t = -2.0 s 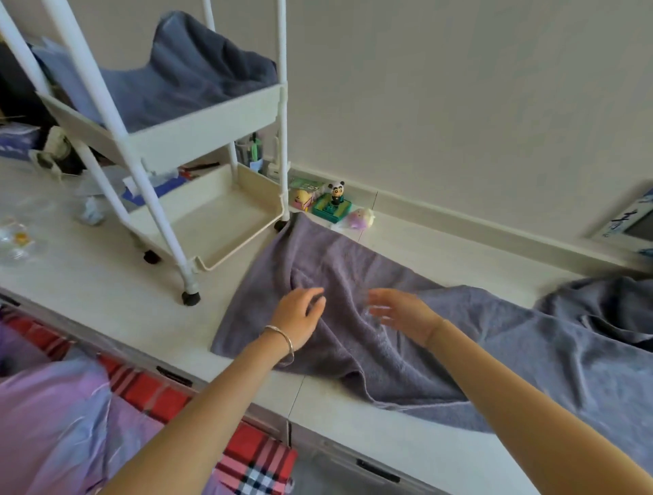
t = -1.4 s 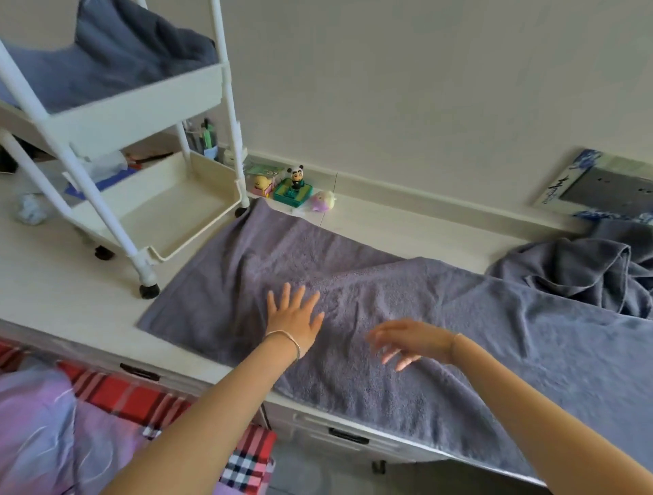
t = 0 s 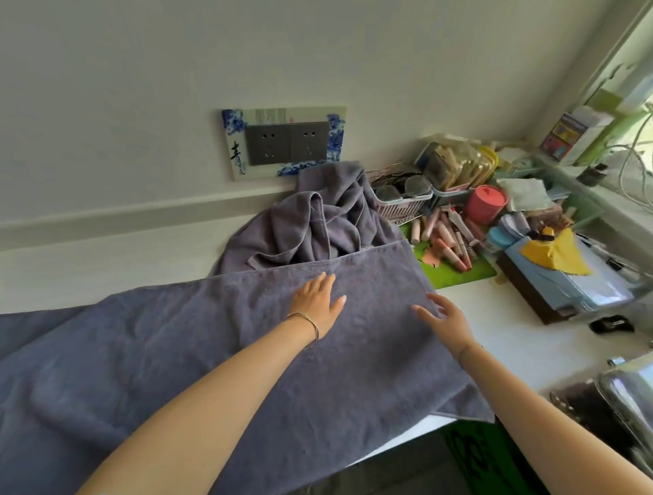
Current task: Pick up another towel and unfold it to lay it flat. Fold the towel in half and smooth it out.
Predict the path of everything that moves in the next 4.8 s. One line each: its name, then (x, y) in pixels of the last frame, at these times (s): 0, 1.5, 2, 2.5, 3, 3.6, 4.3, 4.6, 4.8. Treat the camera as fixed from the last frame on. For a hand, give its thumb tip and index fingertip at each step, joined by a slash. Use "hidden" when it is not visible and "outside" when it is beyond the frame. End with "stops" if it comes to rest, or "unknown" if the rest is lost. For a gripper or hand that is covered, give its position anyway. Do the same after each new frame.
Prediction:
gray-purple towel with white label: (194, 383) (313, 334) (311, 338) (307, 340) (268, 359) (27, 437) (8, 469) (35, 464) (38, 467)
left hand: (342, 295)/(330, 272) (397, 293)/(385, 268) (397, 294)/(384, 270) (427, 344)/(415, 316) (370, 326)/(368, 310) (31, 422)/(72, 405) outside/(74, 431) (117, 480)/(113, 447) (130, 469)/(114, 468)
right hand: (413, 307)/(423, 295) (439, 270)/(444, 241) (460, 276)/(476, 262) (498, 326)/(501, 332) (434, 288)/(424, 265) (104, 416)/(108, 387) (233, 390)/(256, 355) (247, 374)/(273, 361) (240, 376)/(246, 386)

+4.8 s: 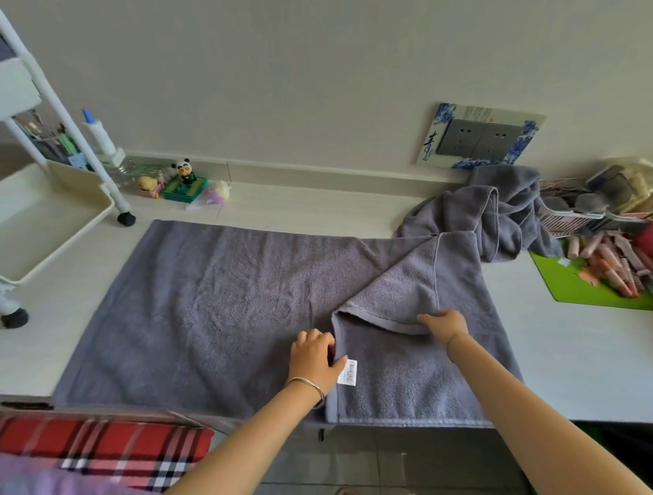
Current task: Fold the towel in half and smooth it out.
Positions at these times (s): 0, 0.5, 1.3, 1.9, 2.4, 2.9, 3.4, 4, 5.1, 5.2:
gray-purple towel with white label: (296, 325) (315, 311) (231, 313) (228, 300) (207, 304) (229, 310) stops
left hand: (347, 350)/(332, 346) (324, 282)/(343, 286) (101, 324)/(91, 336) (115, 300)/(105, 311) (81, 300)/(73, 306) (137, 304)/(142, 296) (141, 294)/(140, 272) (232, 314)/(229, 284) (315, 257)/(313, 240) (315, 257)/(313, 240)
right hand: (418, 316)/(424, 325) (357, 169)/(359, 172) (192, 260)/(196, 253) (199, 230)/(209, 228) (191, 215)/(187, 207) (155, 246)/(158, 237) (237, 269)/(252, 252) (320, 314)/(334, 292) (341, 234)/(333, 238) (336, 226)/(329, 225)

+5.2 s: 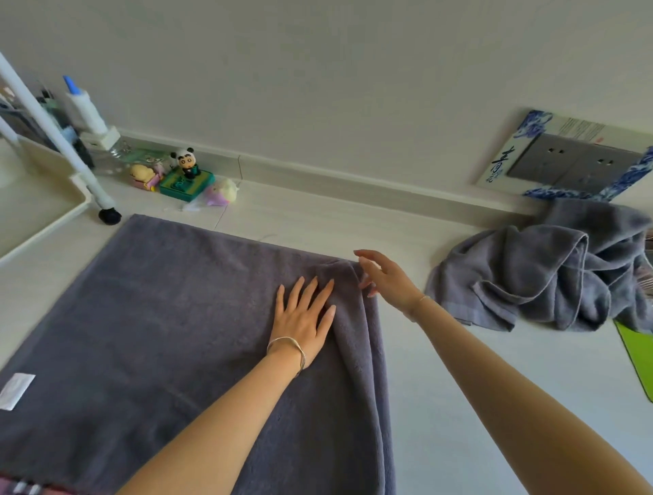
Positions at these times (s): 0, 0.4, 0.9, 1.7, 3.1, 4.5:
gray-purple towel with white label: (209, 352) (209, 350) (229, 355) (239, 352) (242, 353) (230, 368)
left hand: (329, 307)/(330, 274) (330, 304)/(315, 270) (333, 304)/(327, 274) (313, 249)/(312, 246) (310, 394)/(308, 362) (216, 446)/(230, 403)
right hand: (362, 260)/(353, 257) (345, 265)/(366, 281) (382, 265)/(412, 279) (387, 262)/(390, 269) (358, 419)/(366, 380) (390, 401)/(388, 422)

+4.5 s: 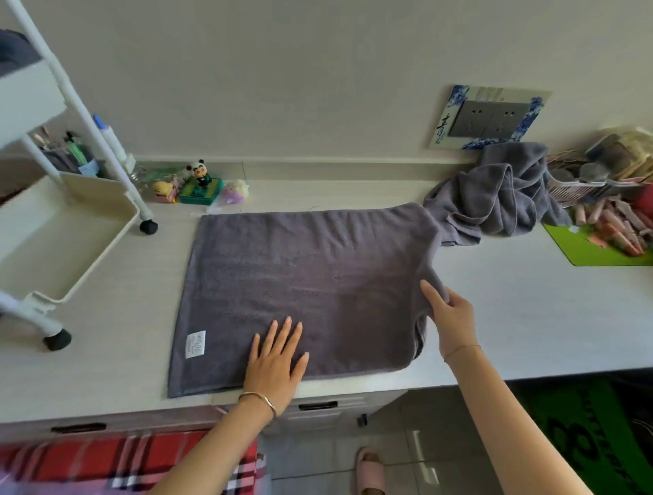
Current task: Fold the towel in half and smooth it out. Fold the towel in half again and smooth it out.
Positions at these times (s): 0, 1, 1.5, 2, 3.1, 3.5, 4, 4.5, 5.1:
gray-purple towel with white label: (306, 294) (284, 292) (331, 305) (326, 307) (329, 302) (325, 297) (324, 299) (324, 299) (315, 297)
left hand: (311, 347)/(302, 334) (222, 319)/(223, 332) (279, 260)/(272, 250) (260, 252)/(252, 249) (243, 254)/(235, 267) (237, 301)/(223, 316) (255, 295)/(238, 280) (291, 320)/(288, 302) (269, 303)/(274, 293)
right hand: (420, 278)/(420, 301) (308, 308)/(315, 298) (311, 318)/(315, 328) (379, 253)/(389, 249) (391, 240)/(405, 240) (410, 293)/(416, 308) (397, 292)/(411, 280) (358, 318)/(363, 294) (283, 347)/(288, 340)

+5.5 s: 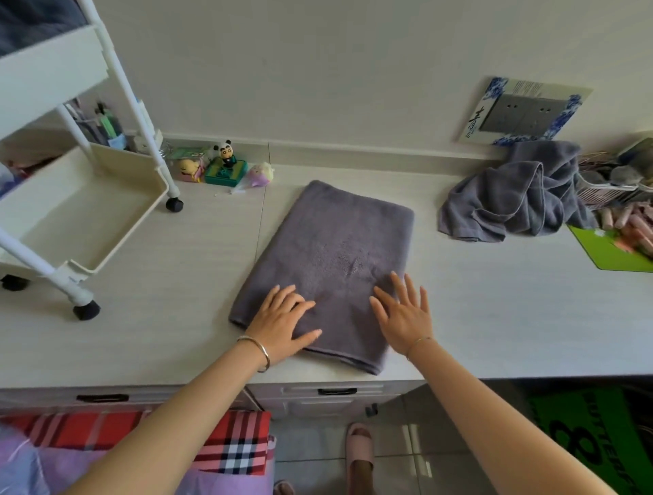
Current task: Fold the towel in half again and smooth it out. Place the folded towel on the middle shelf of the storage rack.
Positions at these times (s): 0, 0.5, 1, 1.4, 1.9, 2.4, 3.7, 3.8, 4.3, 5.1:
gray-purple towel with white label: (332, 270) (328, 269) (328, 263) (332, 253) (337, 278) (341, 264) (339, 274) (339, 274) (337, 275) (158, 59)
left hand: (322, 329)/(311, 307) (290, 357)/(312, 311) (279, 316)/(312, 297) (276, 283)/(285, 268) (280, 250)/(277, 262) (275, 257)/(267, 262) (315, 261)/(275, 238) (303, 259)/(264, 243) (293, 278)/(270, 292) (37, 91)/(74, 96)
right hand: (370, 296)/(373, 284) (337, 368)/(339, 329) (357, 371)/(349, 326) (403, 294)/(401, 295) (399, 253)/(395, 264) (403, 250)/(408, 264) (383, 264)/(393, 242) (396, 264)/(405, 246) (398, 280)/(401, 290) (287, 53)/(264, 65)

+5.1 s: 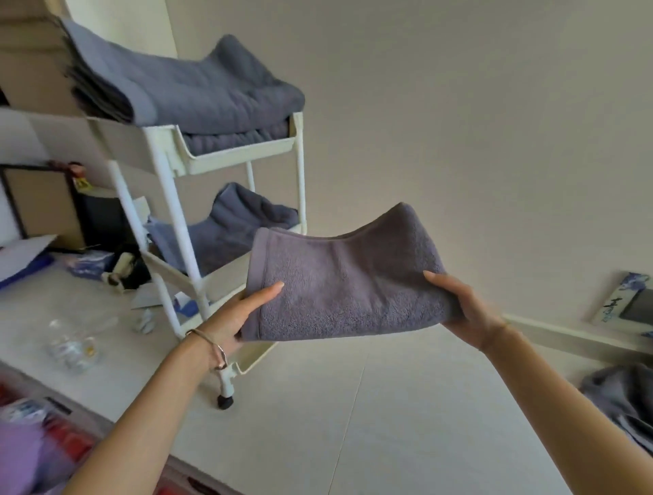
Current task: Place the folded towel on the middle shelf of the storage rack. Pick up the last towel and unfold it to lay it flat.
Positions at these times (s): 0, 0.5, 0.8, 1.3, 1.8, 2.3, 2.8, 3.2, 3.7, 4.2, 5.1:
gray-purple towel with white label: (347, 281) (287, 206) (273, 204) (266, 200) (259, 199) (250, 204) (253, 208) (253, 208) (253, 208) hidden hidden
crumpled gray-purple towel: (624, 400) (624, 400) (624, 400) (624, 400) (624, 400) (624, 400) (624, 400) (624, 400) (624, 400) (624, 400) outside
left hand: (283, 287)/(293, 283) (256, 206)/(229, 197) (260, 187)/(215, 185) (235, 183)/(210, 200) (209, 200)/(176, 183) (236, 226)/(216, 218) (240, 233)/(218, 221) (314, 233)/(290, 227) (497, 304)/(478, 277) outside outside
right hand: (422, 275)/(404, 273) (316, 201)/(301, 202) (282, 192)/(277, 198) (257, 179)/(263, 186) (251, 174)/(262, 183) (249, 208)/(245, 217) (280, 224)/(259, 214) (368, 250)/(349, 239) (574, 347)/(569, 319) outside outside

